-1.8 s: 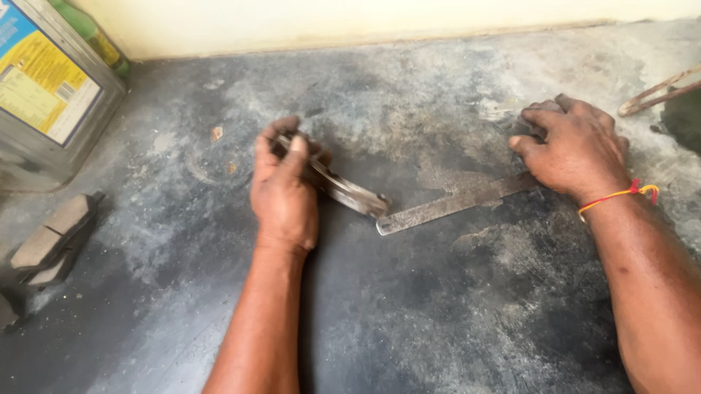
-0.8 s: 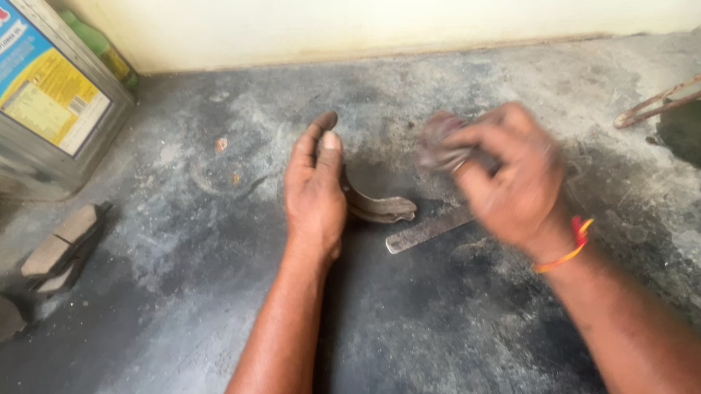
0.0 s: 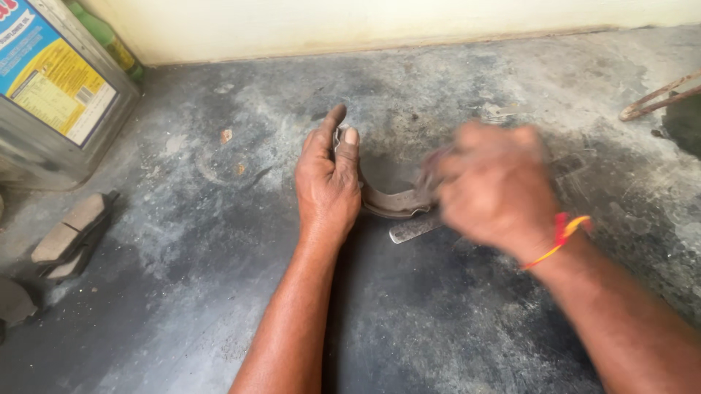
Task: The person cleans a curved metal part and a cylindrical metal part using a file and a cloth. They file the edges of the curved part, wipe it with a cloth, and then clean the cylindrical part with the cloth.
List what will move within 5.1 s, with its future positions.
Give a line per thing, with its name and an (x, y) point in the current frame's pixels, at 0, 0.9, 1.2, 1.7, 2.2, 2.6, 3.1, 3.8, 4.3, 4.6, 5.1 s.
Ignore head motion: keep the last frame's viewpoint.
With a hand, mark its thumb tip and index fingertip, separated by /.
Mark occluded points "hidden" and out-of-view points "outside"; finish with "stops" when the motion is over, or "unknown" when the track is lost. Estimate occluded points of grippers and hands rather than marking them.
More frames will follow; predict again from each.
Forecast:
curved metal brake shoe: (369, 197) (365, 194) (378, 190) (392, 124) (402, 187) (400, 166) (401, 161) (398, 160) (374, 146) (369, 144) (428, 201)
grey-purple cloth rag: (436, 173) (396, 201) (412, 203) (430, 176) (415, 123) (427, 146) (499, 147) (490, 174) (488, 94) stops
left hand: (353, 132)/(339, 107) (350, 132)/(339, 105) (377, 142)/(357, 102) (379, 143)/(406, 151) (398, 171)/(415, 152) (402, 167)/(409, 139) (395, 160)/(406, 152) (391, 155)/(397, 145) (367, 148)/(378, 139) (365, 145)/(377, 135) (414, 197)/(429, 193)
right hand: (452, 179)/(446, 179) (408, 223)/(402, 209) (412, 215)/(412, 202) (419, 190)/(428, 174) (425, 181)/(412, 137) (412, 190)/(412, 188) (521, 117)/(493, 119) (516, 128)/(496, 138) (466, 164)/(473, 111) (446, 206)/(447, 169) (433, 171)/(426, 162)

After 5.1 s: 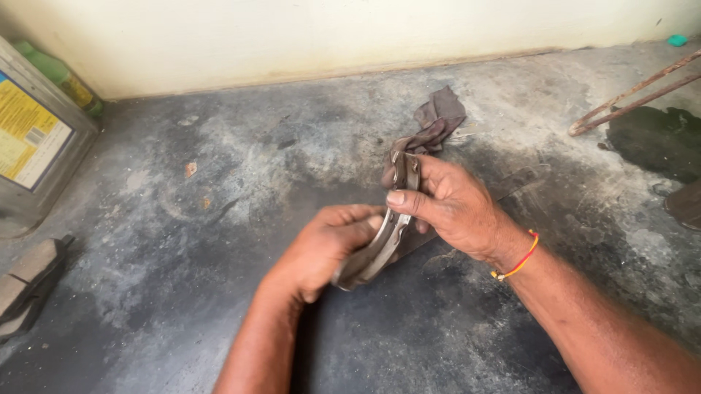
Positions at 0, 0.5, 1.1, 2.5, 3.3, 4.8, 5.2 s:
curved metal brake shoe: (392, 224) (362, 180) (348, 201) (327, 194) (341, 201) (381, 221) (378, 218)
grey-purple cloth rag: (435, 123) (435, 123) (432, 149) (408, 157) (415, 156) (411, 167) (418, 157)
left hand: (378, 222)/(394, 216) (329, 173)/(357, 174) (322, 172)/(345, 172) (297, 164)/(320, 156) (312, 167)/(318, 153) (369, 184)/(381, 179) (359, 180)/(362, 164)
right hand: (393, 196)/(387, 187) (394, 180)/(395, 185) (440, 146)/(442, 143) (395, 202)/(387, 200) (410, 190)/(403, 193) (405, 175)/(400, 166) (389, 203)/(395, 202)

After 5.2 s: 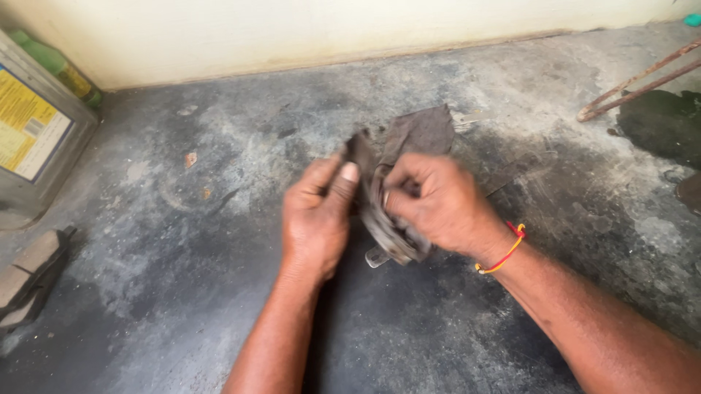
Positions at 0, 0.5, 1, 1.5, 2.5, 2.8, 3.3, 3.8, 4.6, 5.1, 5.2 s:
curved metal brake shoe: (373, 210) (314, 211) (311, 206) (312, 202) (321, 202) (322, 203) (320, 194) (326, 185) (332, 180) (341, 172) (344, 172)
grey-purple cloth rag: (414, 148) (408, 175) (423, 168) (409, 153) (448, 135) (448, 136) (448, 136) (448, 136) (454, 131) (473, 139) (473, 139)
left hand: (354, 171)/(357, 155) (308, 169)/(297, 156) (288, 172)/(274, 160) (346, 268)/(292, 157) (360, 269)/(320, 152) (362, 271)/(322, 151) (365, 264)/(304, 155) (351, 249)/(294, 150) (341, 243)/(294, 151) (337, 232)/(288, 148) (332, 228)/(279, 148)
right hand: (385, 195)/(391, 194) (423, 171)/(432, 163) (441, 143)/(448, 133) (420, 172)/(433, 148) (447, 153)/(464, 132) (444, 154)/(460, 133) (446, 153)/(460, 134) (445, 155)/(461, 134) (452, 152)/(466, 119) (409, 184)/(392, 140) (417, 180)/(399, 136)

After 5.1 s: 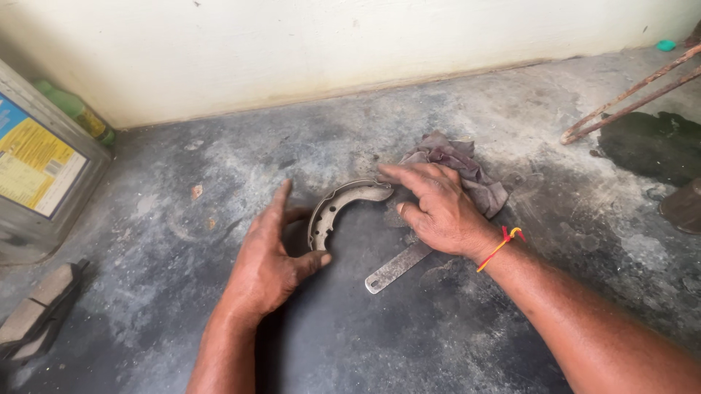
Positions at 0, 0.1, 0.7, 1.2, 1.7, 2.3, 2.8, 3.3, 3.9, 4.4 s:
curved metal brake shoe: (337, 198) (340, 198) (349, 194) (350, 192) (351, 198) (355, 206) (351, 221) stops
left hand: (335, 256)/(287, 177) (329, 252)/(278, 177) (308, 233)/(270, 183) (299, 227)/(267, 178) (298, 231)/(273, 173) (301, 237)/(278, 173) (312, 247)/(295, 172) (320, 249)/(309, 173) (325, 250)/(319, 176) (347, 266)/(309, 183)
right hand: (402, 208)/(384, 166) (410, 203)/(391, 163) (420, 195)/(396, 167) (419, 194)/(399, 172) (407, 213)/(380, 192) (406, 215)/(376, 185) (396, 231)/(363, 203) (397, 231)/(364, 193) (398, 232)/(364, 195) (397, 234)/(357, 188)

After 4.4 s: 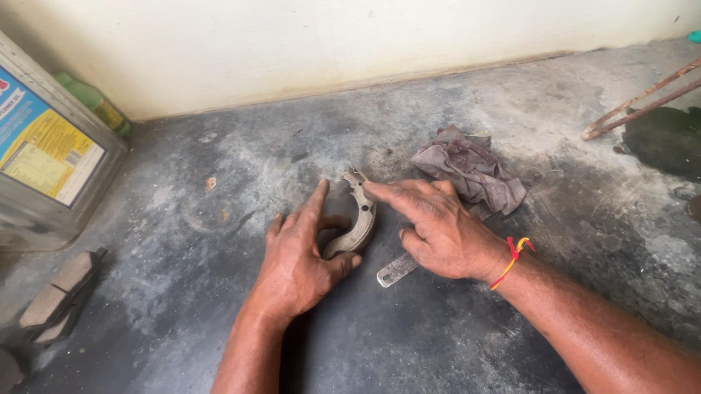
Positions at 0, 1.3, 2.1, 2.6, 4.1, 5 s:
curved metal brake shoe: (364, 219) (362, 224) (355, 229) (352, 230) (360, 259) (258, 219)
grey-purple cloth rag: (471, 167) (471, 167) (471, 167) (471, 167) (374, 231) (448, 190)
left hand: (360, 262)/(322, 178) (324, 242)/(282, 177) (307, 227)/(278, 181) (319, 219)/(294, 173) (346, 232)/(349, 205) (246, 228)/(247, 226)
right hand: (410, 231)/(370, 183) (421, 211)/(397, 156) (429, 199)/(404, 170) (419, 217)/(387, 193) (397, 261)/(364, 243) (462, 176)/(450, 161)

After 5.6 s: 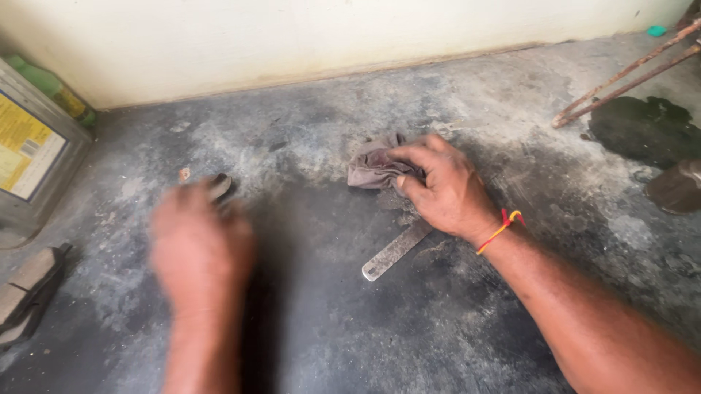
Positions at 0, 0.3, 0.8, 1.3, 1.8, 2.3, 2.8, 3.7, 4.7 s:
curved metal brake shoe: (217, 189) (188, 228) stops
grey-purple cloth rag: (380, 166) (384, 171) (384, 171) (384, 171) (384, 171) (384, 171) (382, 172) (346, 228) (401, 164)
cylindrical metal joint housing: (676, 188) (676, 188) outside (423, 200) (277, 235) (302, 230) (330, 229) (302, 243) (304, 246)
flat metal file: (418, 231) (418, 231) (418, 231) (418, 231) (418, 231) (418, 231) (418, 231) (418, 231) (460, 205)
left hand: (233, 212)/(210, 191) (301, 205)/(276, 181) (294, 202)/(269, 181) (305, 201)/(291, 184) (303, 213)/(286, 191) (323, 251)/(318, 186) (354, 265)/(341, 201) (345, 270)/(332, 230) (316, 269)/(308, 232)
right hand: (402, 180)/(397, 156) (510, 133)/(516, 113) (649, 187)/(692, 165) (436, 229)/(439, 165) (347, 238)/(327, 167) (370, 228)/(359, 166) (401, 186)/(403, 171) (341, 216)/(350, 207) (409, 266)/(400, 241)

